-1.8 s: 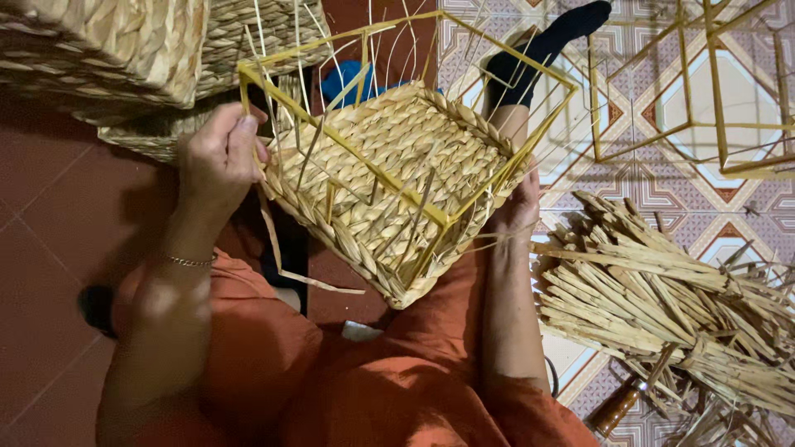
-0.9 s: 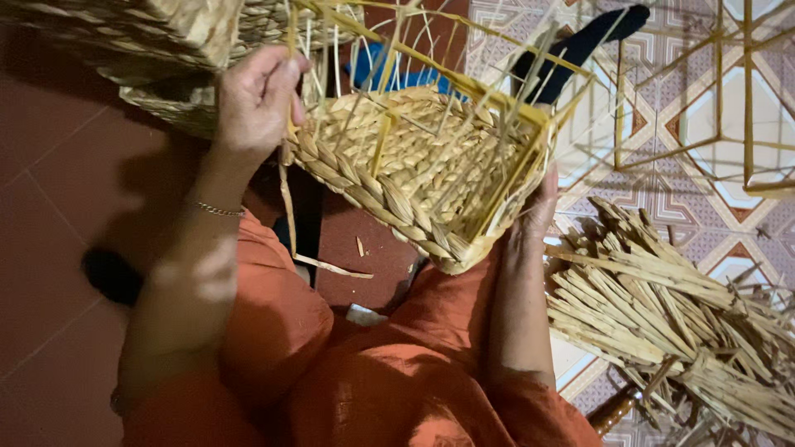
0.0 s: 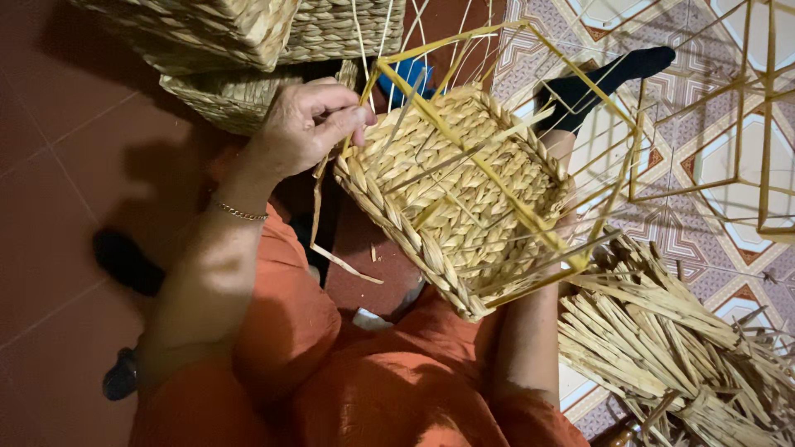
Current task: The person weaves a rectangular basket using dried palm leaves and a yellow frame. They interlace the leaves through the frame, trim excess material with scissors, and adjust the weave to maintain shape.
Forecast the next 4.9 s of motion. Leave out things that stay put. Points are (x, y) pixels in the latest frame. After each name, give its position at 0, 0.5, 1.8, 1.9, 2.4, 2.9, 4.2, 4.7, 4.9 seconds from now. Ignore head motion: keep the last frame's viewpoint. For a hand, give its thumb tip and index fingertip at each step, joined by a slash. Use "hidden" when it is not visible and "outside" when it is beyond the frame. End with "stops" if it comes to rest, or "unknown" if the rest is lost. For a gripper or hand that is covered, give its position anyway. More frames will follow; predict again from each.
partly woven basket with yellow frame: (457, 184) (444, 177) (452, 186) (452, 187) (463, 194) (536, 134) (465, 130) (433, 148) (429, 152)
left hand: (360, 113)/(361, 128) (325, 95)/(330, 104) (308, 123)/(326, 117) (309, 119)/(325, 116) (362, 107)/(362, 127) (587, 62)/(578, 82) (339, 144)/(336, 120) (320, 165)/(322, 154) (315, 169)/(316, 159)
right hand: (562, 187)/(547, 175) (560, 194)/(560, 183) (568, 218)/(584, 205) (569, 218)/(585, 203) (568, 213)/(554, 197) (573, 183)/(560, 168) (621, 155)/(609, 135) (558, 195)/(570, 161) (522, 201)/(561, 163)

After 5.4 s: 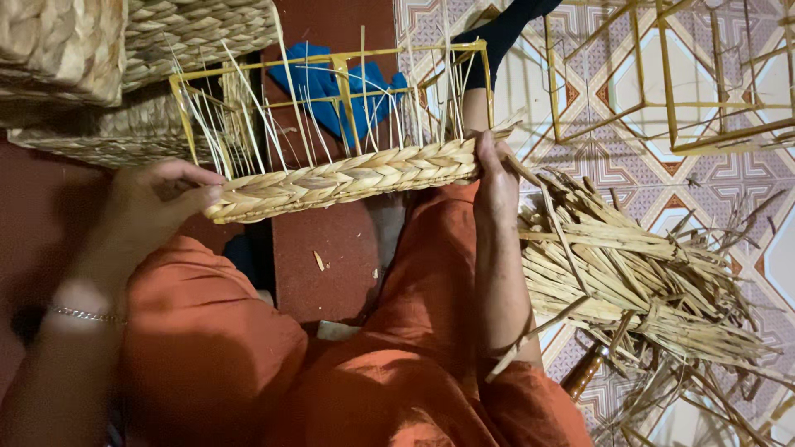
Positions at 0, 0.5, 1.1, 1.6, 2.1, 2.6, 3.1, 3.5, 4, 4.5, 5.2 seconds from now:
partly woven basket with yellow frame: (340, 149) (363, 137) (351, 146) (353, 138) (374, 147) (370, 149) (375, 144) (376, 141) (358, 152) (361, 149) (358, 143)
left hand: (217, 191)/(220, 183) (227, 179)/(232, 171) (240, 221)/(237, 177) (239, 205)/(225, 165) (262, 222)/(250, 182) (229, 186)/(236, 174) (251, 181)/(242, 185) (243, 169)/(241, 164) (283, 173)/(281, 166) (357, 101)/(351, 79) (356, 72)/(366, 84)
right hand: (487, 131)/(472, 141) (532, 130)/(509, 121) (388, 198)/(403, 151) (384, 186)/(398, 146) (336, 212)/(321, 174) (337, 202)/(328, 172) (343, 200)/(327, 176) (330, 215)/(316, 177) (367, 154)/(366, 143) (365, 159)/(364, 143) (361, 161)/(362, 149)

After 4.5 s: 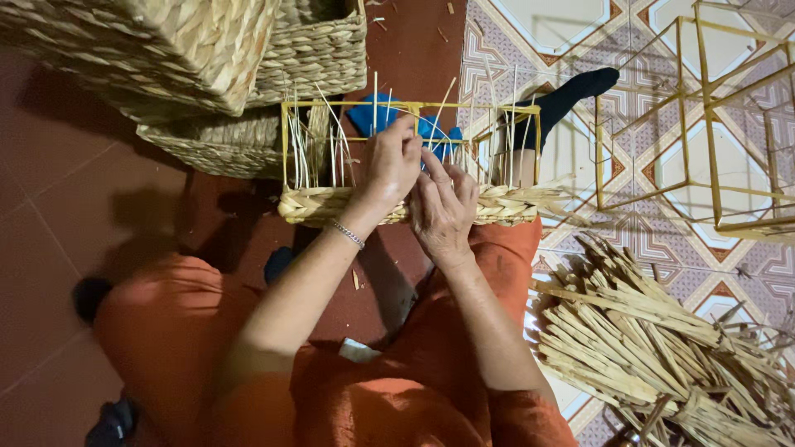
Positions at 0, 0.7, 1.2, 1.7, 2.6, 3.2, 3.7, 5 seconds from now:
partly woven basket with yellow frame: (412, 176) (410, 171) (411, 173) (403, 171) (413, 166) (397, 156) (403, 159) (441, 136)
left hand: (415, 136)/(413, 118) (417, 114)/(423, 124) (419, 126)/(417, 123) (412, 134)/(404, 144) (397, 134)/(378, 147) (377, 126)/(358, 140) (395, 132)/(370, 145) (460, 120)/(444, 132)
right hand: (417, 184)/(420, 170) (413, 186)/(416, 175) (415, 185)/(420, 169) (415, 184)/(426, 169) (526, 256)/(545, 246) (556, 314)/(574, 301) (562, 328)/(578, 318) (549, 368)/(577, 359)

